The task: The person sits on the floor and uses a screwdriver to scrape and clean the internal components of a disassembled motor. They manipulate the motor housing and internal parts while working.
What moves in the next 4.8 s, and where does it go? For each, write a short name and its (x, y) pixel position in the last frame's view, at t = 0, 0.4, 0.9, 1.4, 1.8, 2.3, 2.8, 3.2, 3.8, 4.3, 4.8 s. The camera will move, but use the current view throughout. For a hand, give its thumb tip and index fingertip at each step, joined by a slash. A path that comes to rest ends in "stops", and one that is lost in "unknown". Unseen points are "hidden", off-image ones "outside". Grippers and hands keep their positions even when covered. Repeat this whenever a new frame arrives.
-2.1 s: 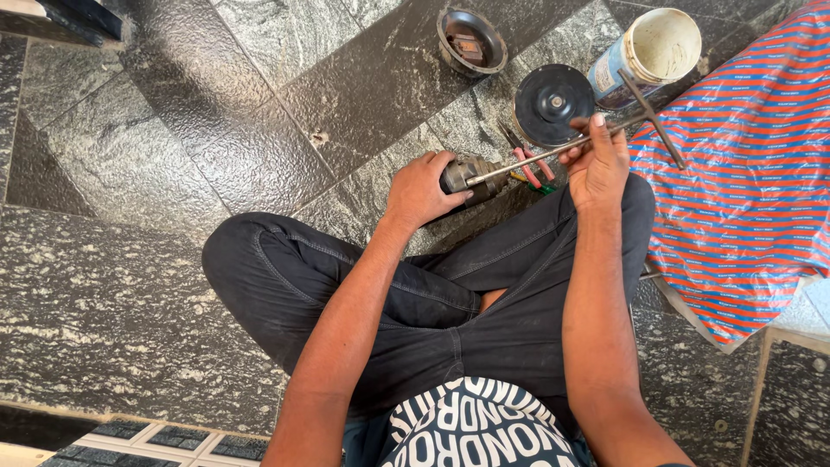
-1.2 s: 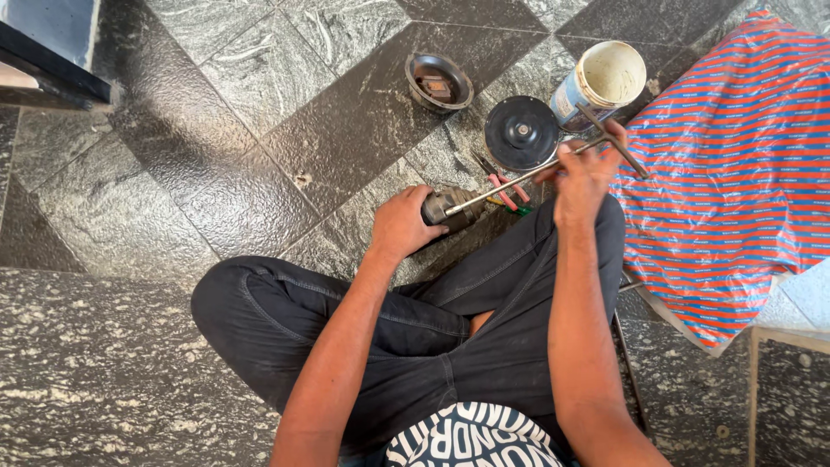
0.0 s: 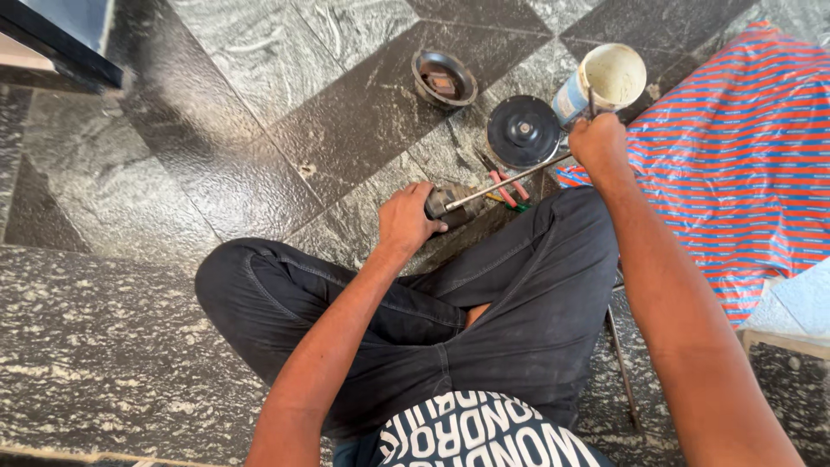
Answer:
T-handle socket wrench: (534, 169) (538, 173) (529, 169) (570, 170) (673, 234) (661, 254) (648, 258) (633, 262) stops
black and grey starter motor: (449, 205) (453, 207) (450, 204) (451, 205) (451, 204) (451, 204) (443, 206) (441, 219) (429, 227) (424, 217) (448, 213)
left hand: (447, 230)/(429, 190) (447, 235)/(432, 198) (449, 231)/(430, 195) (447, 232)/(430, 194) (449, 229)/(430, 196) (444, 229)/(431, 191) (428, 232)/(417, 195) (425, 229)/(429, 210) (423, 222)/(431, 208) (418, 247)/(403, 183) (445, 234)/(437, 187)
right hand: (579, 115)/(589, 128) (583, 113)/(578, 138) (587, 105)/(583, 122) (649, 105)/(640, 127) (768, 233)/(727, 252) (693, 250)/(679, 255) (653, 216)/(696, 211) (447, 236)/(435, 190) (429, 248)/(436, 215) (440, 241)/(443, 201) (460, 223)/(459, 191)

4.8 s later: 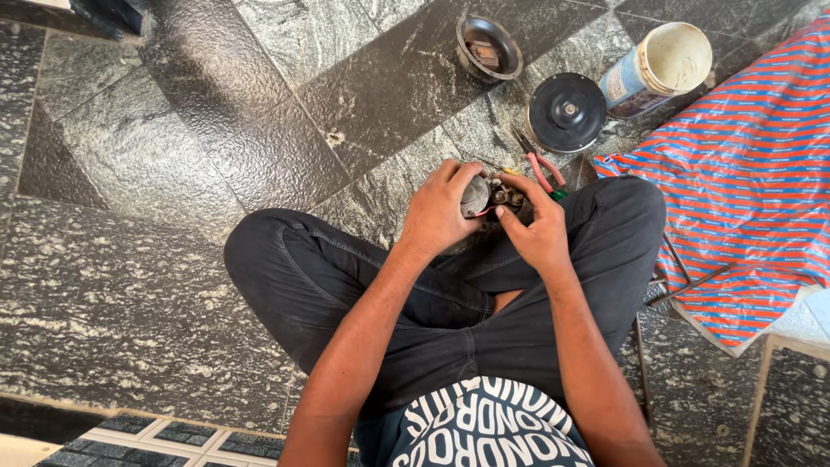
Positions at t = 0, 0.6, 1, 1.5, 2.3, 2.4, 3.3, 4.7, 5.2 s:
black and grey starter motor: (488, 198) (490, 200) (486, 202) (487, 198) (468, 208) (470, 207) (475, 204) stops
left hand: (482, 220)/(480, 170) (487, 224)/(484, 173) (490, 225)/(483, 172) (487, 224)/(481, 171) (463, 229)/(469, 182) (466, 228)/(469, 181) stops
right hand: (499, 210)/(502, 176) (501, 209)/(507, 187) (504, 207)/(506, 191) (502, 206)/(507, 188) (494, 185)/(492, 173) (495, 178)/(494, 170) (491, 215)/(494, 197) (482, 213)/(499, 198) (483, 215)/(493, 196)

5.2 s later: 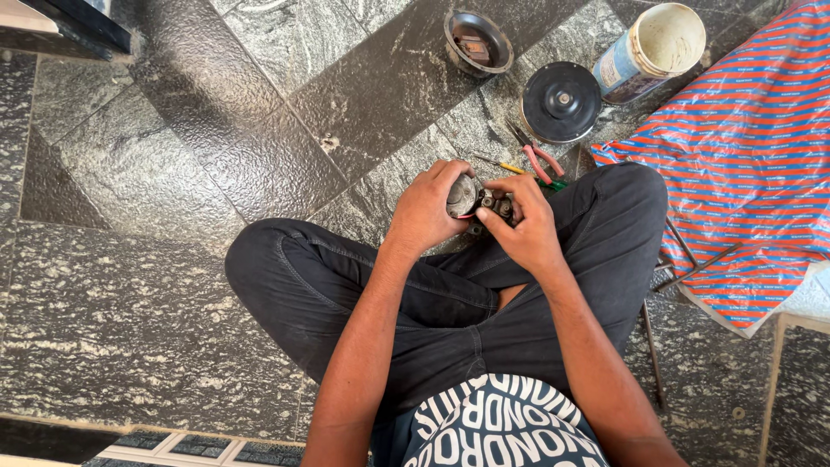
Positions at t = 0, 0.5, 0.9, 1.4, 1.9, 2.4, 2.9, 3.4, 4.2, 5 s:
black and grey starter motor: (475, 200) (473, 199) (473, 198) (478, 202) (480, 197) (477, 196) (477, 196) (477, 196) (473, 193) (341, 139)
left hand: (472, 225)/(470, 175) (476, 222)/(470, 174) (476, 221)/(472, 174) (479, 224)/(475, 175) (480, 221)/(477, 169) (480, 221)/(472, 170) (475, 216)/(470, 166) (480, 216)/(472, 168) (477, 213)/(469, 164) (334, 146)/(293, 144)
right hand: (481, 212)/(490, 192) (484, 211)/(488, 191) (481, 206)/(495, 189) (487, 214)/(496, 196) (491, 205)/(501, 188) (488, 207)/(499, 192) (490, 206)/(497, 183) (491, 207)/(496, 188) (482, 199)/(497, 188) (567, 167)/(545, 153)

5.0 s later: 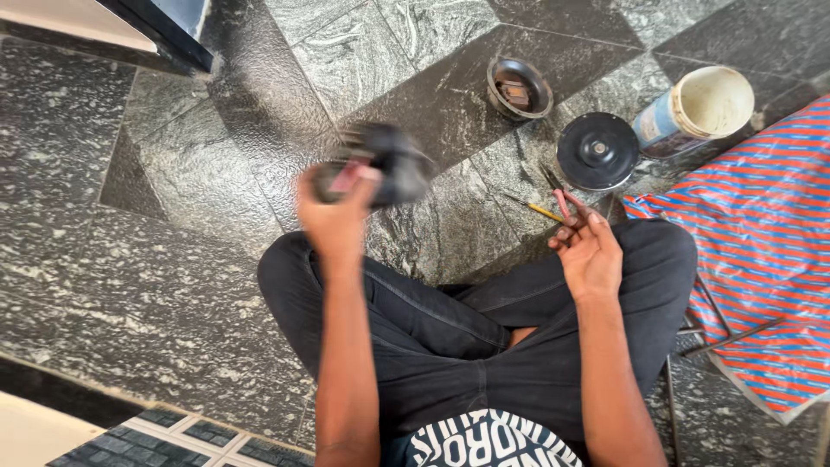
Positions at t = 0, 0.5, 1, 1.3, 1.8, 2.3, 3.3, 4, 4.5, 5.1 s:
black and grey starter motor: (376, 169) (180, 273) (222, 311) (224, 307) (231, 307) (234, 308) (236, 309) stops
bowl-shaped metal housing: (519, 88) (519, 88) (519, 88) (519, 88) (519, 88) (519, 92) (530, 242) (508, 257) (509, 275) (564, 303)
left hand: (369, 174)/(333, 169) (150, 293)/(151, 290) (192, 334)/(205, 321) (197, 330)/(213, 316) (204, 330)/(221, 319) (210, 334)/(228, 325) (217, 343)/(249, 326) (474, 231)/(509, 231) (457, 238)/(497, 233) (513, 254)/(553, 250)
right hand: (595, 216)/(575, 201) (587, 214)/(572, 199) (592, 216)/(578, 205) (591, 217)/(580, 208) (571, 207)/(558, 198) (526, 96)/(519, 120) (551, 258)/(543, 250) (543, 260)/(556, 273) (511, 294)/(528, 278) (567, 310)/(575, 304)

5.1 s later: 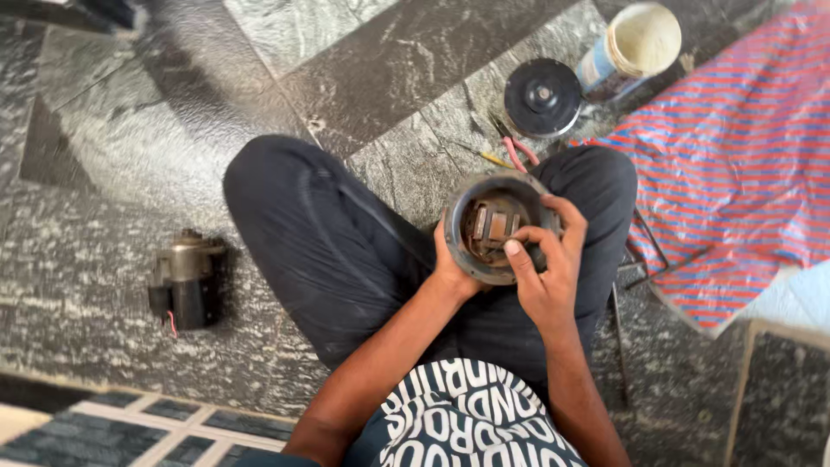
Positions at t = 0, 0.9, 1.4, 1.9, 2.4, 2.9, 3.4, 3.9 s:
bowl-shaped metal housing: (501, 228) (463, 236) stops
green-handled screwdriver with yellow shaft: (502, 162) (502, 162) (502, 162) (493, 141) (565, 160) (572, 234) (557, 287) (580, 284)
left hand: (461, 201)/(498, 193) (466, 256)/(465, 224) (477, 255)/(471, 240) (475, 251)/(466, 249) (472, 247)/(466, 243) (469, 243)/(463, 241) stops
right hand: (509, 243)/(518, 238) (485, 235)/(494, 230) (490, 161)/(490, 147) (495, 140)/(496, 129) (609, 129)/(609, 119) (614, 227)/(608, 219) (574, 315)/(580, 312) (537, 280)/(543, 271)

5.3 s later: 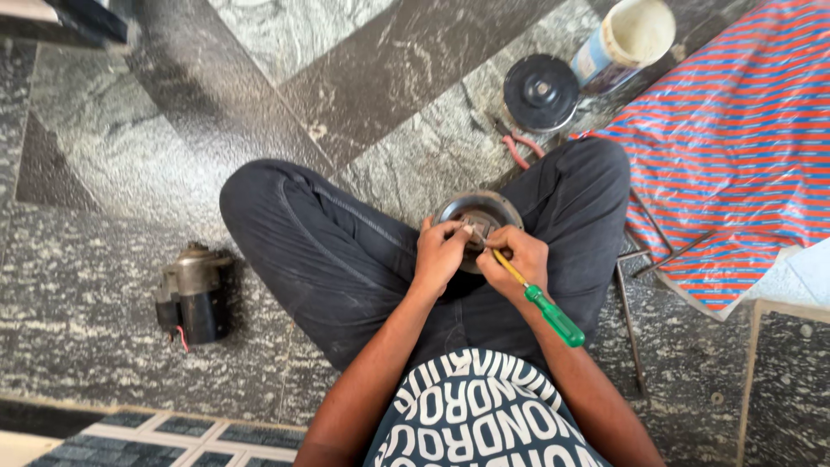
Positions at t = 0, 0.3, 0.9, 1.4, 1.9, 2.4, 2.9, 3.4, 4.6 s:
green-handled screwdriver with yellow shaft: (524, 284) (522, 280) (509, 291) (504, 294) (504, 293) (506, 293) (512, 287) stops

